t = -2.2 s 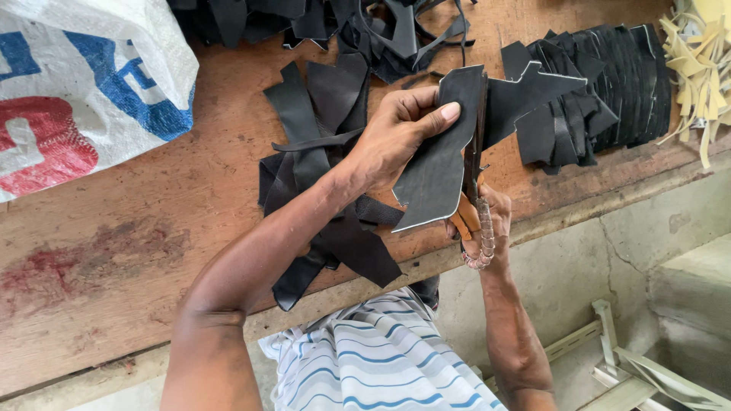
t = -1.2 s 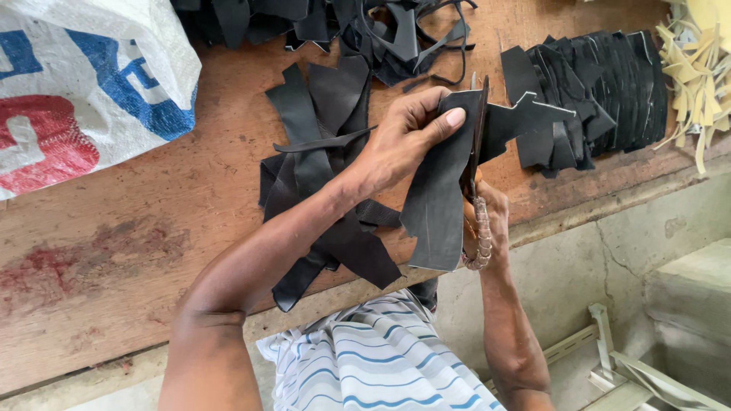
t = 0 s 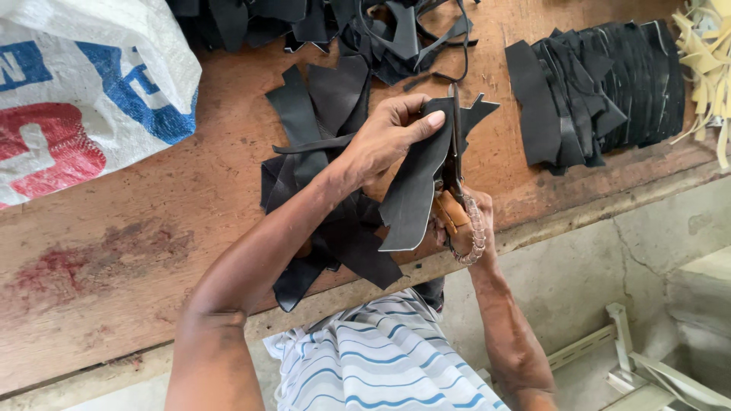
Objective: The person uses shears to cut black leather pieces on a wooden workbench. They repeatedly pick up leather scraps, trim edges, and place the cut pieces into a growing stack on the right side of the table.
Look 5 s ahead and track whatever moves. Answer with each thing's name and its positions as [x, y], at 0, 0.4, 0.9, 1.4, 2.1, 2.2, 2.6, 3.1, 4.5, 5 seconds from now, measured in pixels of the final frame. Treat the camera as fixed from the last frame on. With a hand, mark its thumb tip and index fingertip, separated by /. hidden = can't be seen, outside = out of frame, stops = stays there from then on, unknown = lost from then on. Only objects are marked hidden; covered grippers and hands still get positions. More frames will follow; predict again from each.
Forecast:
large shears with orange wrapped handles: [456, 183] [480, 206] [574, 232] [546, 207] [522, 197] [514, 198] [468, 198] [468, 193] [471, 213] [462, 209]
black leather piece with white edge: [418, 177] [432, 150] [521, 91] [532, 95] stops
tapered grey-black leather strip: [300, 126] [300, 126] [300, 126] [300, 126] [300, 126] [300, 126] [300, 126] [305, 151] [378, 82] [388, 151]
jagged black leather offcut: [474, 116] [424, 111] [424, 111] [424, 111] [448, 87] [440, 42] hidden hidden hidden hidden
left hand: [443, 118]/[449, 121] [454, 131]/[475, 109] [536, 166]/[550, 165] [517, 184]/[525, 121] [402, 132]/[453, 110] [391, 81]/[431, 58] [395, 62]/[417, 28] [311, 145]/[264, 80] [357, 54]/[355, 22] [425, 135]/[434, 125]
right hand: [442, 194]/[437, 206] [478, 211]/[458, 209] [593, 261]/[537, 233] [536, 215]/[512, 206] [505, 203]/[499, 197] [497, 205]/[491, 198] [446, 207]/[460, 214] [447, 205]/[460, 213] [450, 234]/[445, 222] [445, 230]/[442, 213]

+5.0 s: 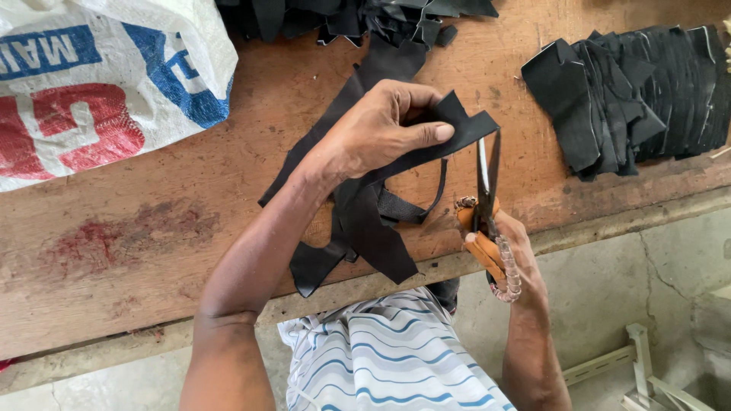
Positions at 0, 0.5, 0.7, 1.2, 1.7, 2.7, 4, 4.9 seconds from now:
large shears with orange wrapped handles: [485, 213] [476, 206] [472, 205] [502, 224] [494, 213] [484, 196] [481, 191] [474, 191]
tapered grey-black leather strip: [417, 148] [419, 163] [415, 163] [453, 82] [432, 65] [464, 65] [455, 65] [451, 63]
small square black leather offcut: [484, 123] [489, 141] [479, 137] [435, 156] stops
left hand: [455, 135]/[464, 126] [461, 145]/[468, 135] [458, 147]/[467, 135] [401, 52]/[388, 28] [430, 107]/[435, 68] [479, 118]/[469, 35] [475, 111]/[464, 40] [464, 89]/[455, 32]
right hand: [466, 234]/[463, 216] [457, 220]/[453, 211] [463, 219]/[452, 218] [472, 243]/[473, 237] [478, 230]/[470, 225] [464, 210]/[464, 196] [464, 204]/[460, 196] [453, 206]/[455, 201]

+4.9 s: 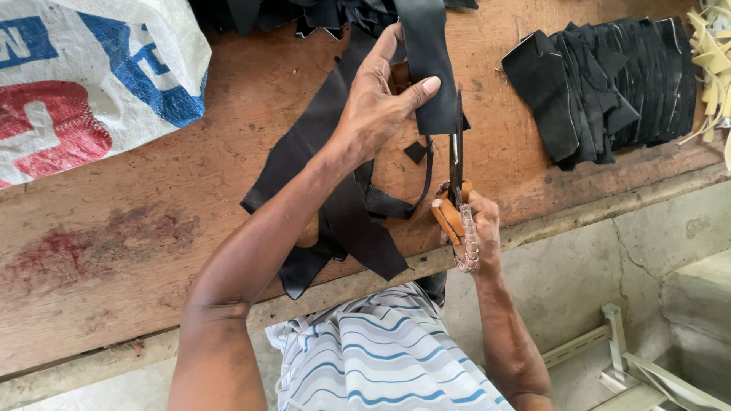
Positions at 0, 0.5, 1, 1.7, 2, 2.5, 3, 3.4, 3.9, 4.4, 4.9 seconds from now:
large shears with orange wrapped handles: [456, 186] [462, 184] [463, 185] [458, 182] [464, 178] stops
tapered grey-black leather strip: [428, 57] [438, 61] [438, 61] [438, 61] [441, 62] [445, 64] [444, 67] [443, 68] [450, 70] stops
left hand: [442, 84]/[431, 27] [451, 99]/[420, 22] [451, 95]/[437, 26] [451, 92]/[438, 28] [456, 97]/[441, 34] [455, 94]/[444, 35] [455, 96]/[445, 42] [451, 99]/[446, 49] [459, 98]/[457, 57] [456, 99]/[454, 52] [453, 102]/[456, 61]
right hand: [436, 202]/[437, 196] [440, 195]/[442, 191] [446, 198]/[441, 196] [440, 198]/[440, 195] [445, 188]/[444, 184] [452, 186]/[446, 185] [452, 191]/[446, 190] [450, 196]/[446, 195] [447, 184]/[447, 180] [454, 186]/[449, 186] [454, 190]/[448, 194]

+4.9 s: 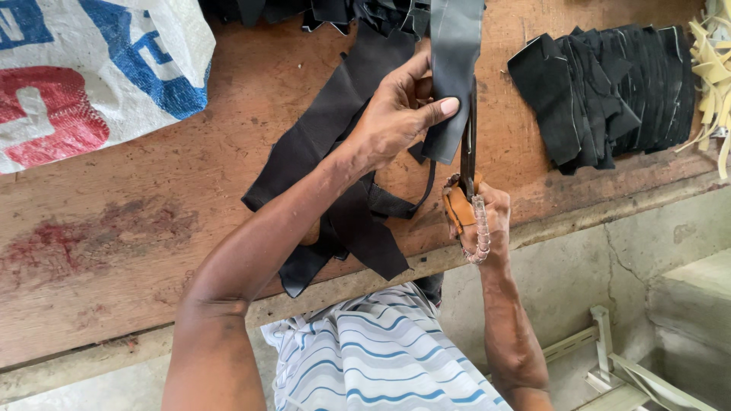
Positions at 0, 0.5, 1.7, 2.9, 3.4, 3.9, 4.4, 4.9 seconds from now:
large shears with orange wrapped handles: [467, 176] [471, 176] [471, 180] [485, 179] [496, 175] [495, 176] [491, 180] [497, 176]
tapered grey-black leather strip: [452, 75] [464, 86] [466, 95] [483, 109] [483, 119] [484, 118] [482, 121] [488, 118]
left hand: [456, 101]/[459, 60] [464, 108]/[472, 99] [463, 107]/[468, 115] [476, 123]/[480, 130] [478, 129]/[486, 119] [478, 126]/[488, 123] [477, 125]/[481, 127] [481, 127]/[493, 122]
right hand: [453, 191]/[447, 195] [455, 181]/[450, 178] [457, 190]/[451, 186] [469, 181]/[461, 185] [468, 197]/[459, 189] [466, 199]/[463, 190] [465, 191]/[464, 183] [478, 194]/[464, 188]

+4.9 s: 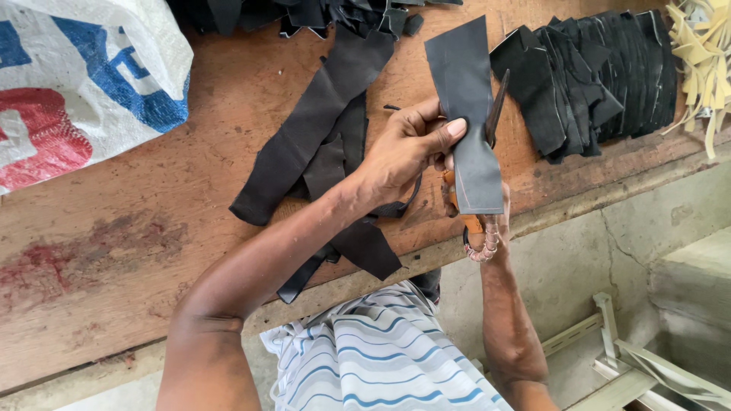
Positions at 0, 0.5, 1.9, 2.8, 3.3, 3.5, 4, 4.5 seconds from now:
tapered grey-black leather strip: [469, 114] [468, 114] [457, 126] [452, 124] [454, 132] [451, 137] [453, 141] [450, 143]
left hand: [463, 124]/[475, 117] [459, 124]/[473, 121] [456, 114]/[458, 116] [452, 111]/[457, 113] [452, 111]/[458, 106] [456, 111]/[463, 105] [457, 116]/[466, 115] [455, 117]/[461, 119]
right hand: [466, 191]/[452, 185] [464, 194]/[454, 184] [443, 193]/[439, 190] [447, 196]/[448, 187] [458, 202]/[455, 209] [451, 191]/[453, 192] [456, 178]/[456, 181] [451, 182]/[451, 182]

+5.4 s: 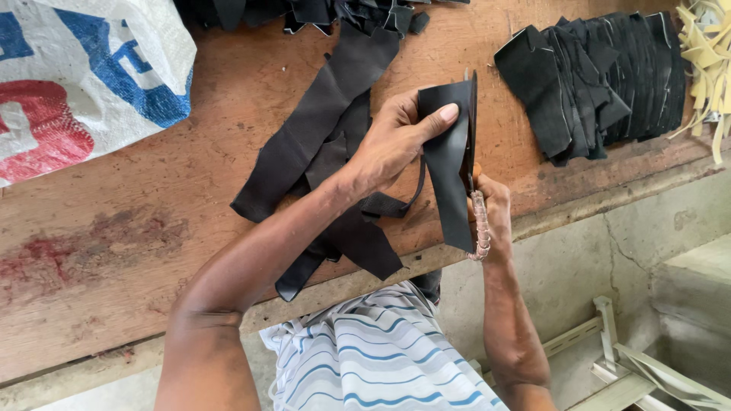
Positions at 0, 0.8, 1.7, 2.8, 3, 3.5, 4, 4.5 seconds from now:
large shears with orange wrapped handles: [469, 171] [457, 177] [511, 219] [478, 187] [478, 184] [481, 183] [483, 184] [481, 189]
tapered grey-black leather strip: [448, 160] [433, 168] [516, 65] [532, 92] stops
long brownish-black leather strip: [311, 122] [311, 122] [311, 122] [311, 122] [311, 122] [313, 113] [376, 117] [362, 124]
left hand: [451, 110]/[457, 115] [440, 117]/[446, 118] [518, 132]/[538, 141] [388, 135]/[412, 95] [357, 102]/[358, 68] [334, 110]/[332, 81] [370, 111]/[394, 76] [366, 83]/[394, 86]
right hand: [453, 189]/[452, 187] [449, 186]/[444, 184] [523, 245]/[479, 229] [457, 196]/[453, 192] [457, 193]/[456, 191] [463, 191]/[458, 188] stops

